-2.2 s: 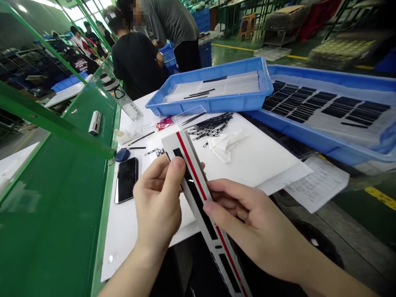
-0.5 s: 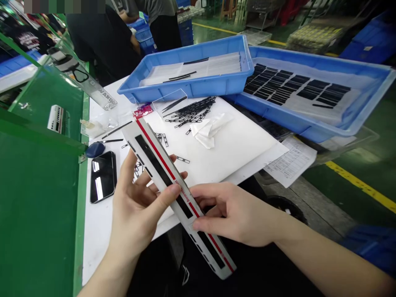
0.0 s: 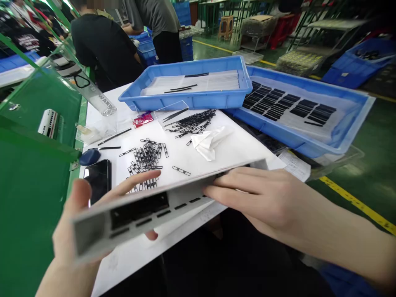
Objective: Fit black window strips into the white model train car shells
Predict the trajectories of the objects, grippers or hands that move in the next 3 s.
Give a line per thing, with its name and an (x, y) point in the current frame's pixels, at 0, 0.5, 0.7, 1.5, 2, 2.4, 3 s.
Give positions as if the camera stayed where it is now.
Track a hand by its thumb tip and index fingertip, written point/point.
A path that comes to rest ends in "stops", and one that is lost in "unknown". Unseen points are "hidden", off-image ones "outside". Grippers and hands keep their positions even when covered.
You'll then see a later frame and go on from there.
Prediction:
white model train car shell: (176, 202) (183, 188) (191, 189) (191, 186) (193, 185) (194, 184) (198, 186)
short black window frame strip: (181, 171) (181, 171) (180, 172) (181, 212) (181, 220) (181, 213) (190, 214)
left hand: (91, 174)/(155, 175) (167, 216)/(173, 196) (167, 235)/(170, 198) (167, 252)/(173, 200) (171, 253)/(174, 203) (172, 221)/(177, 203) (181, 221)/(184, 199)
right hand: (230, 196)/(206, 203) (184, 165)/(179, 167) (178, 171)/(171, 170) (182, 196)/(183, 193) (185, 203)/(184, 204) (185, 201)/(184, 198) (190, 208)/(205, 204)

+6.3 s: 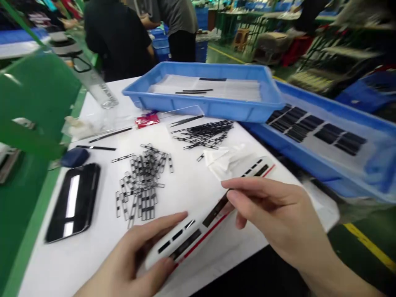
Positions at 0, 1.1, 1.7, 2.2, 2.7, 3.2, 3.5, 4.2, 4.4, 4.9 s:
white model train car shell: hidden (216, 211) (214, 184) (203, 181) (197, 178) (195, 175) (189, 176) (142, 180) (147, 179) (150, 180)
short dark tinted window strip: (217, 210) (187, 247) (178, 238) (179, 230) (173, 234) (172, 232) (170, 238) (161, 251) (163, 247) (163, 247)
right hand: (225, 194)/(221, 190) (199, 238)/(197, 239) (179, 246)/(187, 227) (169, 235)/(180, 219) (171, 221)/(172, 208) (170, 218)/(168, 212) (171, 224)/(164, 220) (167, 265)/(165, 272) (168, 261)/(165, 266) (168, 269)/(158, 260)

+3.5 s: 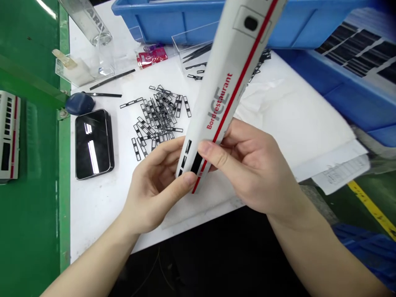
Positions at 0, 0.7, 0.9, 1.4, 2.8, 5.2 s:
white model train car shell: (226, 83) (158, 98) (163, 98) (168, 98) (173, 53) hidden
short dark tinted window strip: (197, 163) (187, 177) (188, 175) (189, 174) (195, 174) hidden
left hand: (199, 176)/(199, 140) (185, 158)/(187, 142) (188, 154)/(190, 142) (195, 168)/(191, 141) (209, 192)/(198, 139) unknown
right hand: (200, 146)/(191, 143) (193, 190)/(193, 194) (193, 188)/(192, 190) (194, 193)/(185, 185) (193, 199)/(194, 193) (208, 157)/(203, 155)

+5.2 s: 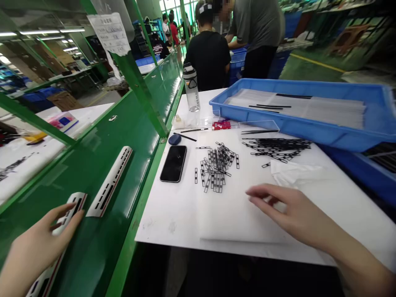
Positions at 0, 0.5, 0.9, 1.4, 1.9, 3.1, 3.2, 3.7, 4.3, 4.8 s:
white model train car shell: (110, 181) (98, 191) (159, 196) (255, 203) hidden (259, 215) (265, 206) (266, 205) (268, 201) (265, 202)
long black window frame strip: hidden hidden hidden hidden (302, 202) (292, 192) (289, 183) (284, 181) (283, 181) (279, 179)
right hand: (252, 197)/(246, 195) (225, 173)/(226, 172) (258, 153)/(259, 149) (270, 133)/(269, 135) (325, 192)/(321, 195) (300, 189)/(339, 183) (296, 191)/(333, 190) (269, 205)/(283, 182) (278, 181)/(305, 146) (283, 185)/(318, 146)

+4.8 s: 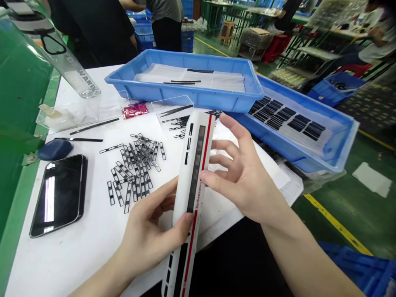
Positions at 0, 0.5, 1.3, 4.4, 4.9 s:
white model train car shell: (189, 206) (187, 211) (189, 212) hidden (170, 213)
long black window frame strip: (196, 169) (195, 172) (197, 172) hidden (196, 185)
long dark tinted window strip: hidden hidden hidden (216, 46) (227, 176)
left hand: (194, 212)/(191, 177) (195, 218)/(191, 187) (195, 215)/(188, 184) unknown
right hand: (199, 176)/(218, 119) (191, 193)/(191, 167) (191, 185)/(196, 163) (210, 36)/(205, 14) (246, 139)/(258, 116)

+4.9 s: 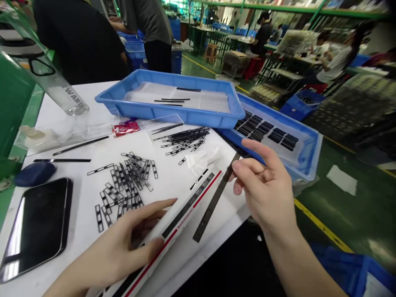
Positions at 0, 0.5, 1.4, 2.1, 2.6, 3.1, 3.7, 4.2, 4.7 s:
white model train car shell: (164, 238) (157, 248) (149, 257) (173, 200) (174, 218) (174, 226) (181, 230) stops
long dark tinted window strip: (217, 197) (224, 189) (173, 236) (180, 171) (178, 180) (180, 185) (189, 191) (191, 196) (189, 193)
left hand: (160, 238)/(173, 203) (164, 239)/(179, 207) (170, 240)/(173, 212) (165, 224)/(165, 188) (188, 237)/(181, 198) (183, 231)/(178, 201) (183, 244)/(177, 206) (185, 250)/(178, 211) (185, 237)/(179, 208)
right hand: (231, 163)/(240, 143) (212, 175)/(202, 163) (179, 230)/(189, 216) (197, 194)/(199, 180) (168, 224)/(169, 196) (168, 222)/(173, 205) (177, 206)/(181, 192) (182, 193)/(187, 186) (185, 176)/(186, 177)

